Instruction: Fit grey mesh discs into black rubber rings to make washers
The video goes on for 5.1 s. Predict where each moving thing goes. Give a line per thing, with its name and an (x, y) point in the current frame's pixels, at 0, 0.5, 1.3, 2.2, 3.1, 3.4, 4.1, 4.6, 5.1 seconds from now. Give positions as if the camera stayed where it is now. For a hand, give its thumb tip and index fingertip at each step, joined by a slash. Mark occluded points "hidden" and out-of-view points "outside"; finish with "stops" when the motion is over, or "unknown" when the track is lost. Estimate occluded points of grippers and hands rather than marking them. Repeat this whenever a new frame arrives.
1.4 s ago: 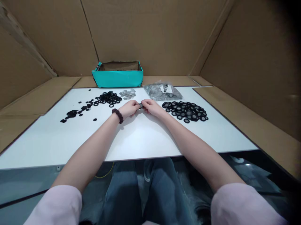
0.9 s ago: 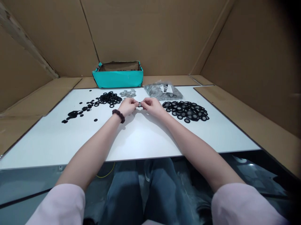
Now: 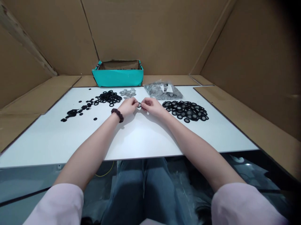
black rubber ring with grey mesh: (139, 105) (141, 106) (140, 103) (140, 106) (141, 104) (141, 107) (140, 101) (142, 99) (141, 102)
right hand: (140, 104)/(142, 106) (139, 102)/(144, 108) (139, 103)/(143, 105) (138, 102)/(142, 107) (140, 101)/(144, 105) (142, 105)/(143, 108) (140, 102)/(143, 102) (140, 97)/(144, 97) (140, 100)/(140, 99)

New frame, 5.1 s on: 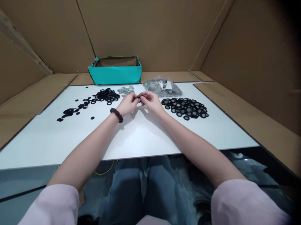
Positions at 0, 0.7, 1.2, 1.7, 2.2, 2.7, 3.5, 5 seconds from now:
left hand: (138, 99)/(137, 101) (141, 100)/(139, 102) (139, 97)/(138, 98) (137, 97)/(137, 99) (138, 99)/(138, 98) (138, 99)/(138, 100) (139, 97)/(139, 94) (139, 100)/(138, 102)
right hand: (138, 98)/(138, 97) (138, 99)/(139, 97) (138, 96)/(141, 95) (137, 96)/(139, 95) (138, 97)/(140, 97) (138, 101)/(140, 103) (138, 96)/(140, 95) (136, 98)/(139, 98)

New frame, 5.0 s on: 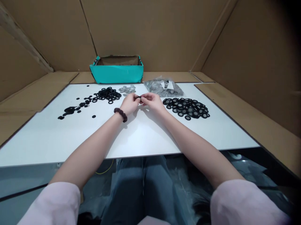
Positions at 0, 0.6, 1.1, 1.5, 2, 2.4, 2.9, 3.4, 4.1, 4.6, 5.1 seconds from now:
left hand: (140, 99)/(139, 101) (142, 100)/(141, 102) (142, 104)/(143, 104) (141, 104)/(141, 105) (142, 104)/(142, 105) (143, 103)/(142, 105) (143, 103)/(141, 105) (143, 103)/(141, 106) (142, 100)/(140, 101) (142, 101)/(140, 103) (142, 107)/(142, 108)
right hand: (138, 98)/(141, 98) (141, 98)/(139, 98) (143, 102)/(139, 99) stops

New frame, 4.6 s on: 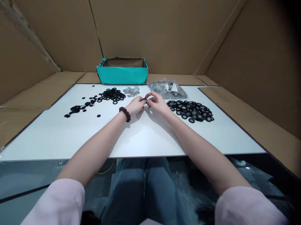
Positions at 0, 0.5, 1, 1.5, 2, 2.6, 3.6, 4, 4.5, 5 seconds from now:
black rubber ring with grey mesh: (145, 101) (146, 105) (146, 102) (152, 99) (181, 101) hidden hidden hidden hidden hidden
left hand: (146, 102)/(145, 104) (146, 108)/(146, 109) (146, 105)/(145, 107) (141, 96)/(142, 98) (109, 88)/(108, 87) (119, 95)/(119, 95) (125, 90)/(126, 92) (119, 85)/(120, 85) (122, 85)/(123, 85) (122, 86)/(123, 86)
right hand: (147, 103)/(145, 99) (147, 103)/(144, 104) (148, 104)/(143, 101) (156, 97)/(149, 98) (178, 99)/(181, 100) (160, 96)/(157, 97) (137, 92)/(135, 92) (136, 91)/(135, 92) (139, 89)/(136, 89) (139, 90)/(136, 91)

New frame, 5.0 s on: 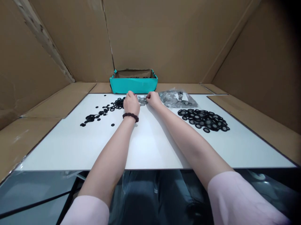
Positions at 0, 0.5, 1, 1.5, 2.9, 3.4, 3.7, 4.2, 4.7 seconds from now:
black rubber ring: hidden hidden hidden hidden hidden hidden hidden (148, 105) (156, 110)
grey mesh disc: hidden hidden hidden hidden hidden (146, 101) (149, 97) (163, 106) (164, 113)
left hand: (135, 95)/(135, 95) (135, 95)/(135, 95) (135, 96)/(135, 95) (136, 96)/(136, 95) (136, 96)/(136, 96) (136, 96)/(136, 96) (137, 96)/(137, 95) (148, 105)/(150, 103) (154, 111)/(155, 109)
right hand: (149, 99)/(145, 99) (147, 102)/(144, 103) (147, 103)/(144, 103) (147, 101)/(144, 100) (148, 101)/(146, 100) (148, 101)/(147, 101) (150, 98)/(148, 98) (163, 106)/(163, 105) (162, 113)/(163, 112)

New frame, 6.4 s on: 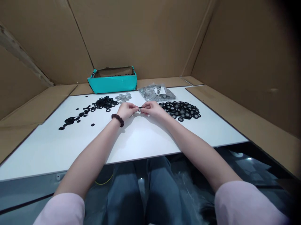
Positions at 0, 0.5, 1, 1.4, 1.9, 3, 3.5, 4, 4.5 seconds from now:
left hand: (138, 109)/(138, 110) (138, 108)/(141, 107) (138, 108)/(142, 108) (141, 109)/(140, 111) (141, 108)/(142, 107) (141, 109)/(141, 112) (142, 107)/(144, 105) (142, 109)/(143, 107) (143, 108)/(142, 110)

